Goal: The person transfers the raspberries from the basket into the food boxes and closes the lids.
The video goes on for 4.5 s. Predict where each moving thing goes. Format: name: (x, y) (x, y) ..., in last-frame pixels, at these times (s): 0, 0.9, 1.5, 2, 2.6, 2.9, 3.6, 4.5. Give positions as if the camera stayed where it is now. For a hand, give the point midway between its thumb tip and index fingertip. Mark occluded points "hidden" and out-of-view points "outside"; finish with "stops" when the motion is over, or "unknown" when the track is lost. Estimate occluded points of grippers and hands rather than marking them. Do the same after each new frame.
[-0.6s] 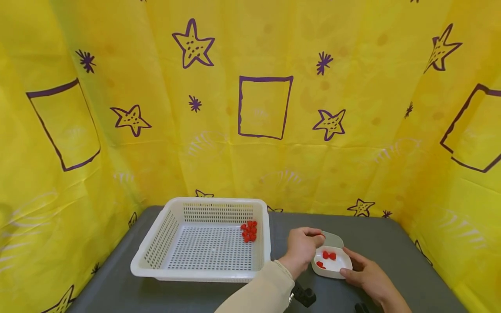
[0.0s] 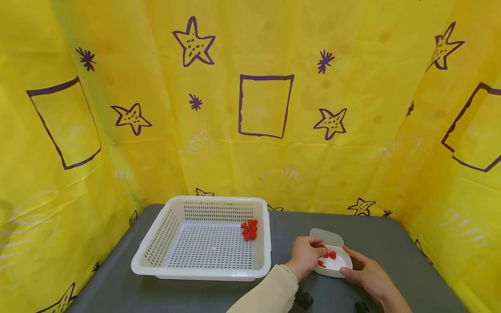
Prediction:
red raspberry: (325, 250) (330, 266) stops
red raspberry: hidden hidden hidden hidden hidden hidden (238, 234) (256, 196)
left hand: (325, 249) (317, 192) (253, 192) (242, 229) (241, 236) (242, 237) (235, 238) (255, 196)

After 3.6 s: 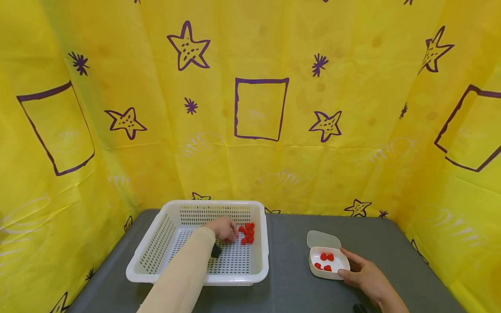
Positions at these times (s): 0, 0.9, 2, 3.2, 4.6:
red raspberry: (235, 237) (253, 199) (315, 239) (339, 263) (339, 263)
left hand: (232, 241) (251, 199) (315, 241) (316, 213) (241, 227)

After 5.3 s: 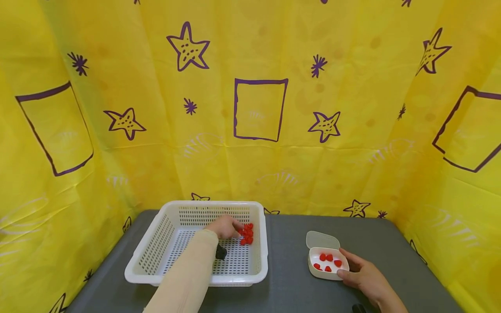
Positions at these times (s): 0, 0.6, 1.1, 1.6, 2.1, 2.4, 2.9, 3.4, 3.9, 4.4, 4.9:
red raspberry: (240, 231) (238, 234) (240, 227) (277, 213) (320, 234) (318, 244) (313, 261) stops
left hand: (238, 236) (235, 237) (240, 225) (276, 214) (319, 234) (319, 244) (321, 247) (311, 211) (256, 216) (248, 240) (241, 246)

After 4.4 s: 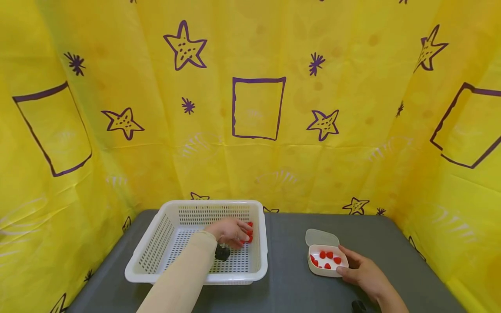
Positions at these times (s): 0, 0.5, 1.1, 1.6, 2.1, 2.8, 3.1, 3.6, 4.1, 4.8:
red raspberry: (242, 241) (242, 241) (237, 240) (242, 227) (269, 215) (309, 229) (322, 237) (323, 262) stops
left hand: (247, 238) (241, 244) (235, 245) (239, 229) (266, 217) (309, 232) (322, 239) (323, 240) (311, 209) (257, 206)

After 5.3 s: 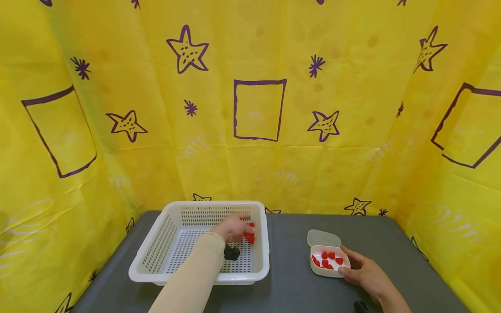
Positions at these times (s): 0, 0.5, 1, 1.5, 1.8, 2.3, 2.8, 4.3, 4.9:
red raspberry: hidden hidden hidden (245, 230) (244, 230) (245, 227) (250, 214) (322, 241) (320, 254)
left hand: (250, 226) (248, 232) (246, 235) (245, 235) (243, 237) (245, 234) (249, 218) (322, 241) (325, 246)

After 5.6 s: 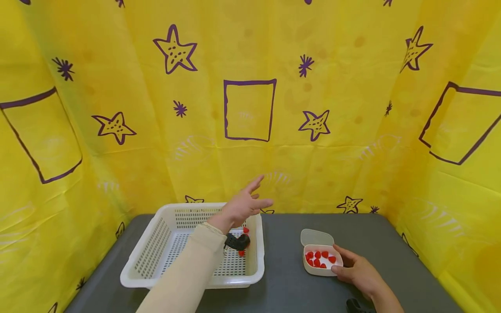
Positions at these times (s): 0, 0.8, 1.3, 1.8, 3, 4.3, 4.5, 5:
red raspberry: (239, 247) (239, 247) (238, 247) (233, 244) (267, 205) (326, 260) stops
left hand: (266, 190) (238, 248) (233, 253) (228, 249) (264, 206) (311, 239) (311, 236) (281, 199)

